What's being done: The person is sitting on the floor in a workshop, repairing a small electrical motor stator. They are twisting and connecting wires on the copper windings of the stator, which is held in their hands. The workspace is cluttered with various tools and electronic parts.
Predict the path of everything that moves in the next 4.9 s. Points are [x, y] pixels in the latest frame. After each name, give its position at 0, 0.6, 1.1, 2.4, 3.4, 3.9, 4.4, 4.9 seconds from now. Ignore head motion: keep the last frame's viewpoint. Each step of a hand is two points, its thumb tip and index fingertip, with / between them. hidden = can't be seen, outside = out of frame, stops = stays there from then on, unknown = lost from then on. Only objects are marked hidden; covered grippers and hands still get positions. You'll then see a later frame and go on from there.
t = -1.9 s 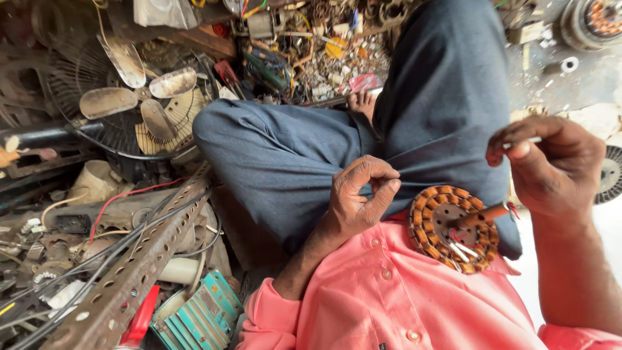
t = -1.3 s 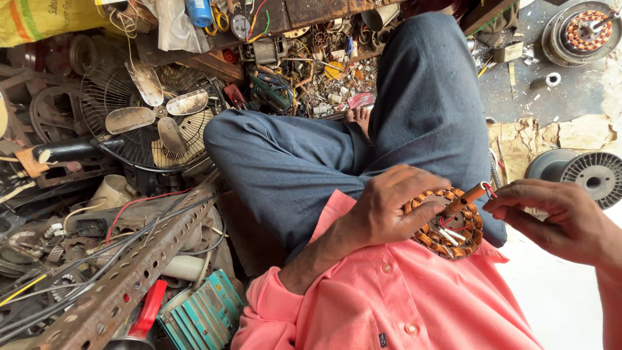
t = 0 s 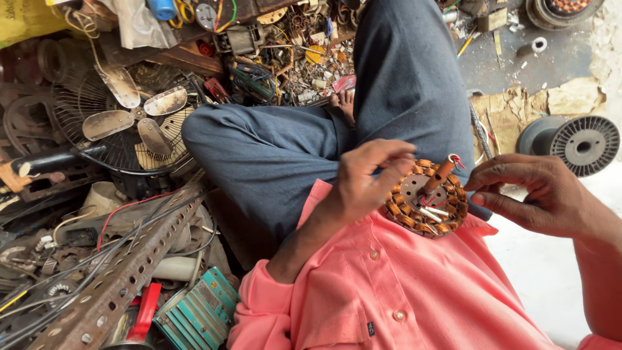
copper-wound motor stator with shaft: [426, 198] [423, 185] [422, 183] [427, 188] [423, 186] stops
left hand: [411, 166]/[410, 149] [400, 187]/[405, 176] [422, 200]/[423, 184] [435, 189]/[438, 179] [433, 185]/[433, 179] [431, 188]/[436, 180] [429, 187]/[432, 180] [429, 187]/[429, 182]
right hand: [481, 201]/[472, 189] [468, 197]/[460, 185] [435, 196]/[434, 189] [442, 192]/[445, 178] [449, 193]/[445, 182] stops

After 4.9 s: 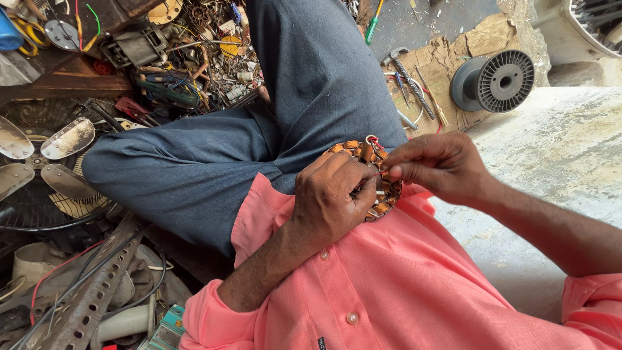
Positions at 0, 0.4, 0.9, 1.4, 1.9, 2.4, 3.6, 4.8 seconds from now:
copper-wound motor stator with shaft: [363, 181] [363, 182] [362, 190] [360, 193] [361, 194] [363, 191] [369, 173] [358, 171]
left hand: [371, 177]/[369, 174] [370, 179]/[365, 181] [369, 184]/[352, 165] [355, 187]/[347, 147] [354, 189]/[346, 154] [373, 198]/[373, 186] [376, 178]/[376, 167] [385, 186]/[384, 175]
right hand: [399, 174]/[390, 165] [397, 180]/[388, 171] [384, 180]/[381, 173] [380, 186]/[375, 180] [386, 187]/[384, 177] [383, 196]/[389, 189] [399, 176]/[390, 166] [401, 194]/[394, 188]

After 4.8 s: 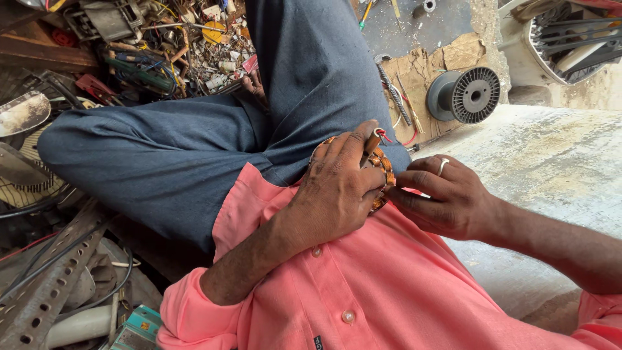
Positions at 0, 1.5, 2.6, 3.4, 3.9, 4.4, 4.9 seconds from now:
left hand: [381, 190]/[380, 179] [366, 198]/[376, 189] [387, 194]/[393, 184] [388, 191]/[393, 181] stops
right hand: [395, 198]/[390, 192] [389, 212]/[383, 193] [398, 188]/[402, 196] [400, 193]/[403, 192] [415, 199]/[398, 182] [413, 186]/[409, 173] [406, 197]/[397, 179]

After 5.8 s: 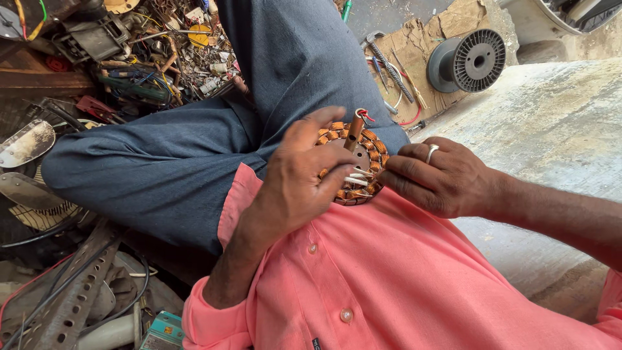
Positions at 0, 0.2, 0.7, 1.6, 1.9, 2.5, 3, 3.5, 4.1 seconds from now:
left hand: [352, 167]/[356, 155] [349, 166]/[357, 158] [366, 177]/[365, 170] [356, 178]/[362, 174] [358, 183]/[362, 177] [362, 185]/[371, 173] [359, 188]/[360, 182] [357, 187]/[367, 175] [363, 189]/[371, 181]
right hand: [404, 185]/[381, 173] [402, 184]/[381, 168] [388, 184]/[383, 169] [391, 171]/[388, 164] [386, 194]/[378, 182] [377, 200]/[370, 183] [375, 199]/[374, 186] [378, 195]/[375, 185] [374, 191]/[380, 185]

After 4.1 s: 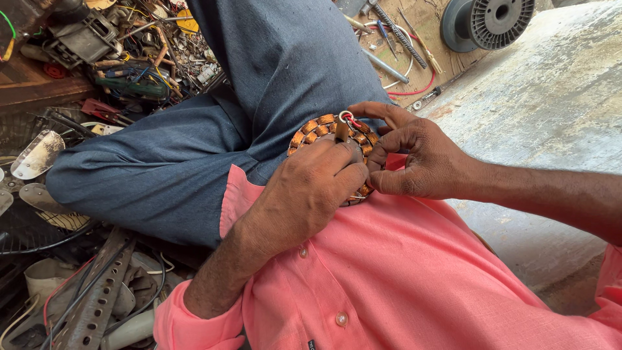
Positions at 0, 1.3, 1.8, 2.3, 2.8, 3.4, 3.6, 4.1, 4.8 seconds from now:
left hand: [352, 186]/[359, 176] [327, 169]/[334, 156] [330, 170]/[327, 163] [332, 171]/[328, 161] [333, 169]/[331, 157] [350, 176]/[349, 161] [353, 177]/[349, 163] [344, 181]/[347, 165] [351, 187]/[349, 185]
right hand: [369, 182]/[375, 176] [346, 176]/[344, 166] [346, 174]/[344, 169] [354, 179]/[347, 171] [362, 175]/[353, 165] [370, 182]/[365, 173] [367, 183]/[363, 174] [375, 190]/[365, 175] [373, 194]/[357, 180]

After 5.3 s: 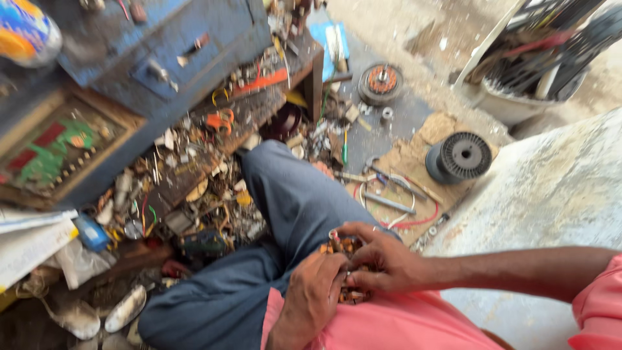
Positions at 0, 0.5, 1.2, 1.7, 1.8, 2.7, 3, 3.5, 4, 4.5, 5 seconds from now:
copper-wound motor stator with shaft: [344, 271] [346, 273] [342, 277] [342, 277] [342, 277] [337, 278] [339, 278] [345, 279] [348, 280] [338, 258] [342, 256]
small white insulating sleeve: hidden hidden hidden [346, 288] [346, 289] hidden hidden hidden hidden [352, 263] [358, 261]
left hand: [342, 271]/[343, 262] [337, 273]/[338, 265] [335, 287]/[332, 274] [333, 289]/[332, 283] [334, 292]/[332, 286] [333, 294]/[337, 281] [337, 291]/[334, 282] [338, 288]/[335, 282] [342, 286]/[340, 278] [338, 273]/[336, 264] [338, 275]/[338, 261]
right hand: [355, 281]/[349, 272] [349, 283]/[349, 279] [355, 286]/[353, 277] [359, 296]/[352, 282] [359, 297]/[351, 281] [345, 301]/[342, 290] [346, 294]/[344, 286] [333, 256]/[333, 243] [341, 251]/[340, 239] [374, 287]/[359, 273] [376, 283]/[367, 274]

